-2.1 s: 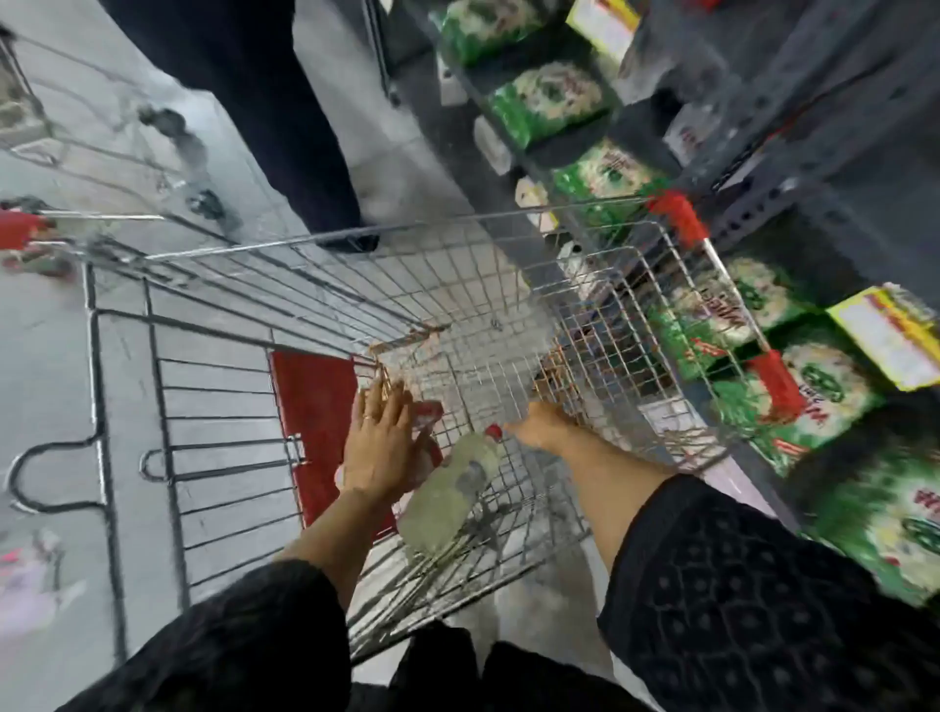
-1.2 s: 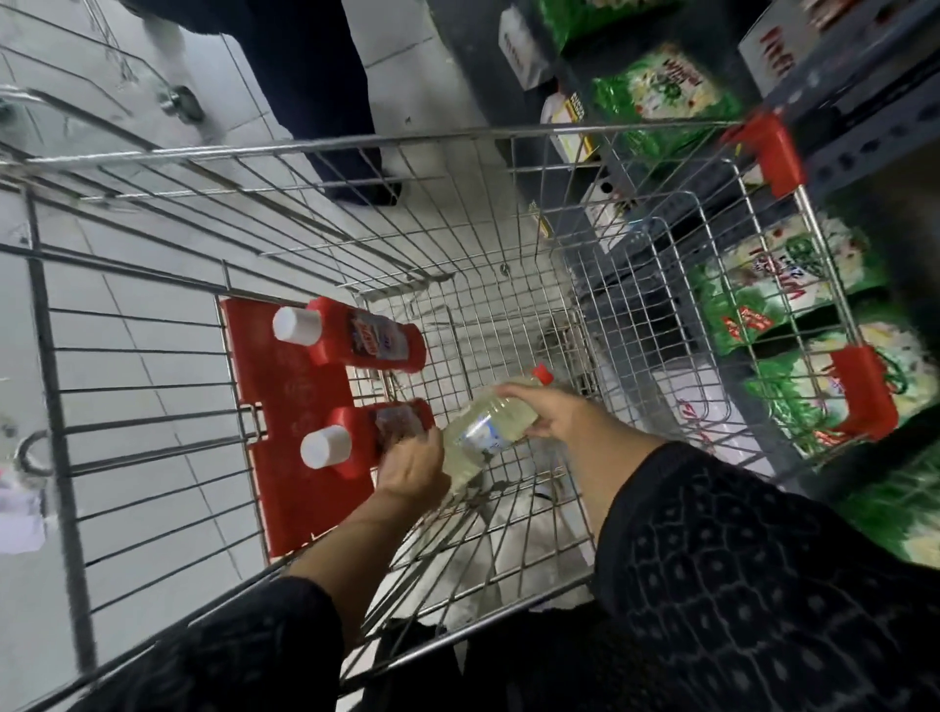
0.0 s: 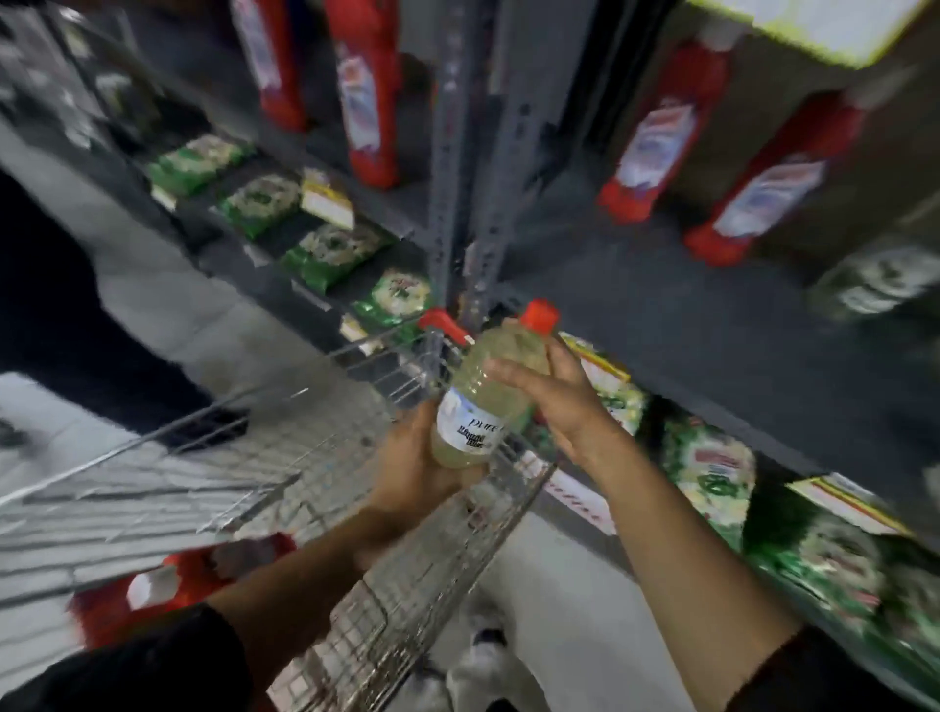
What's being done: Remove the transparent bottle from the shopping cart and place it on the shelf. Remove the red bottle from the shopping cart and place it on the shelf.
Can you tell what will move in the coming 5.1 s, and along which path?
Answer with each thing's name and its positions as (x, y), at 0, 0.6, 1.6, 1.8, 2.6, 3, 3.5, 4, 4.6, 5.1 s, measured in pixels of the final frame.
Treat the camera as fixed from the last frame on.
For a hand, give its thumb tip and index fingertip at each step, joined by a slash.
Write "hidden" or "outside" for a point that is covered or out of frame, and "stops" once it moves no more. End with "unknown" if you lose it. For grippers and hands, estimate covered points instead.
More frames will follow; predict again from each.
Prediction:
transparent bottle with red cap: (489, 389) (916, 303) (908, 319) stops
red Harpic bottle with white cap: hidden hidden hidden hidden (263, 639) (297, 569) (574, 323) (641, 179) (624, 207) (624, 207)
left hand: (486, 471)/(451, 409) (886, 395)/(837, 317) (444, 446)/(455, 441) (289, 542)/(298, 537) (259, 658)/(264, 606) (275, 574)/(273, 513) (624, 287)/(615, 223) (708, 157)/(666, 112) (588, 220)/(573, 207) (203, 502)/(203, 506)
right hand: (486, 371)/(499, 340) outside (584, 368)/(603, 354) (424, 454)/(430, 441) (287, 614)/(293, 612) (334, 610)/(324, 580) (541, 400)/(553, 364) (610, 254)/(616, 220) (624, 290)/(660, 258) (369, 503)/(371, 479)

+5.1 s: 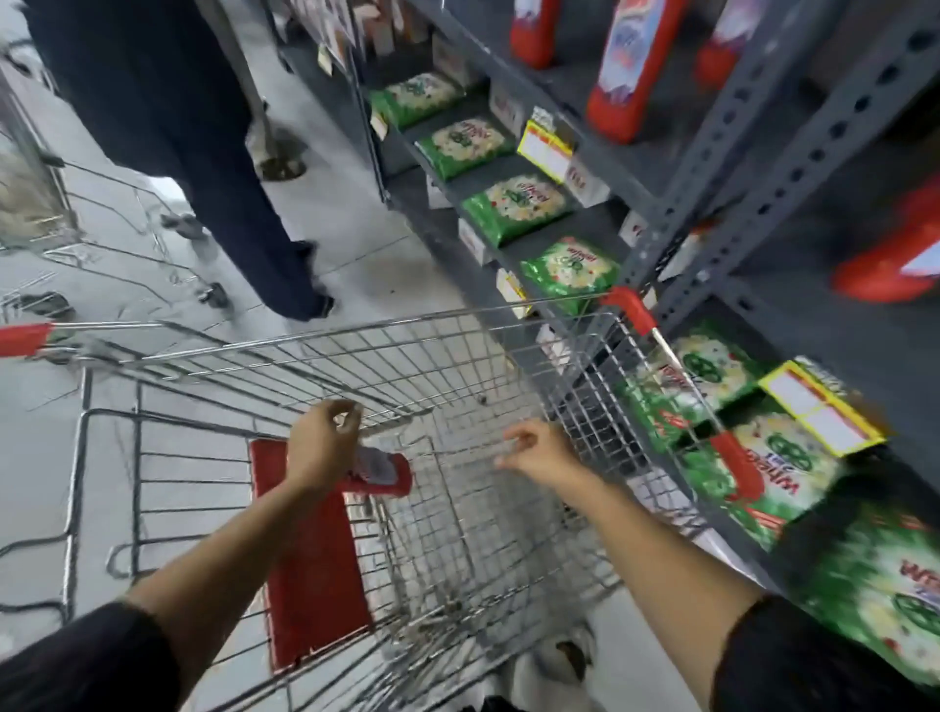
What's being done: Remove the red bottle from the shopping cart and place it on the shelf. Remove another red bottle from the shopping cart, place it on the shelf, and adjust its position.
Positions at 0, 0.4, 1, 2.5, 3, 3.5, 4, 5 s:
red Harpic bottle with white cap: (899, 257) (899, 257) (899, 257) outside outside (902, 225) (924, 220) (939, 224)
red Harpic bottle with white cap: (367, 470) (341, 459) (438, 411) outside outside outside outside outside
left hand: (362, 406)/(358, 410) (315, 460)/(314, 441) (439, 389)/(444, 345) outside/(855, 258) (930, 307)/(861, 259) (886, 347)/(828, 286) (888, 345)/(830, 283) outside
right hand: (496, 464)/(503, 442) (378, 491)/(372, 441) (433, 456)/(444, 428) outside outside outside outside outside

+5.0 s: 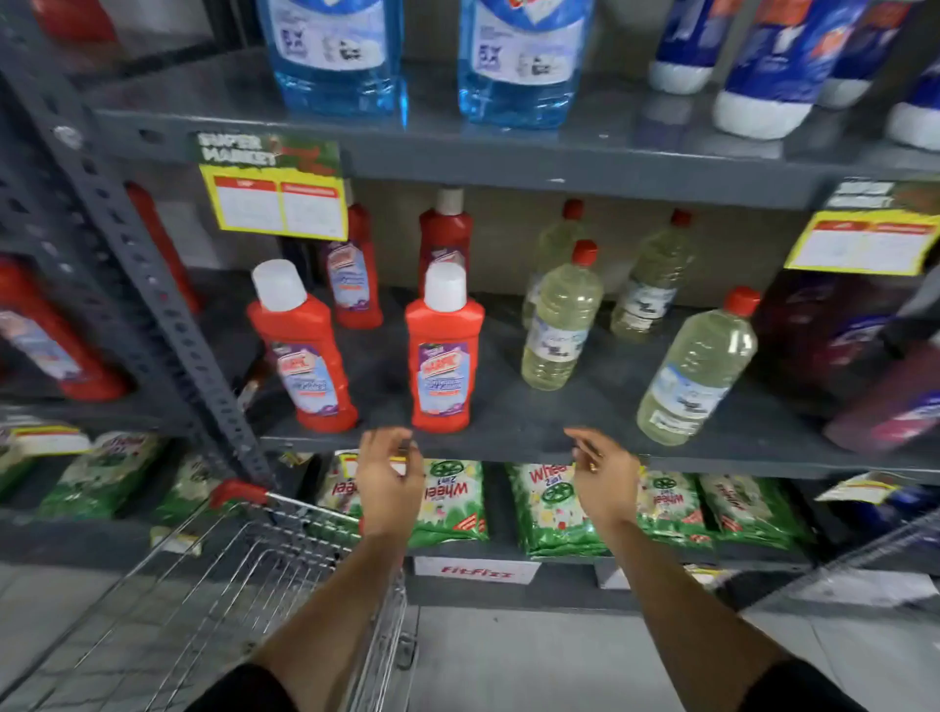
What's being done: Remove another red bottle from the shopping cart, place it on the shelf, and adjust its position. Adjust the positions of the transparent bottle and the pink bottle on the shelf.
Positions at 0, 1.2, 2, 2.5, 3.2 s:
transparent bottle with red cap: (561, 319) (574, 349) (577, 361) stops
left hand: (407, 446)/(410, 437) (598, 413)/(550, 391) (594, 434)/(552, 396) (599, 431)/(560, 392) (602, 435)/(560, 390)
right hand: (584, 460)/(567, 437) (657, 429)/(696, 410) (656, 437)/(682, 399) (659, 440)/(686, 403) (675, 446)/(691, 402)

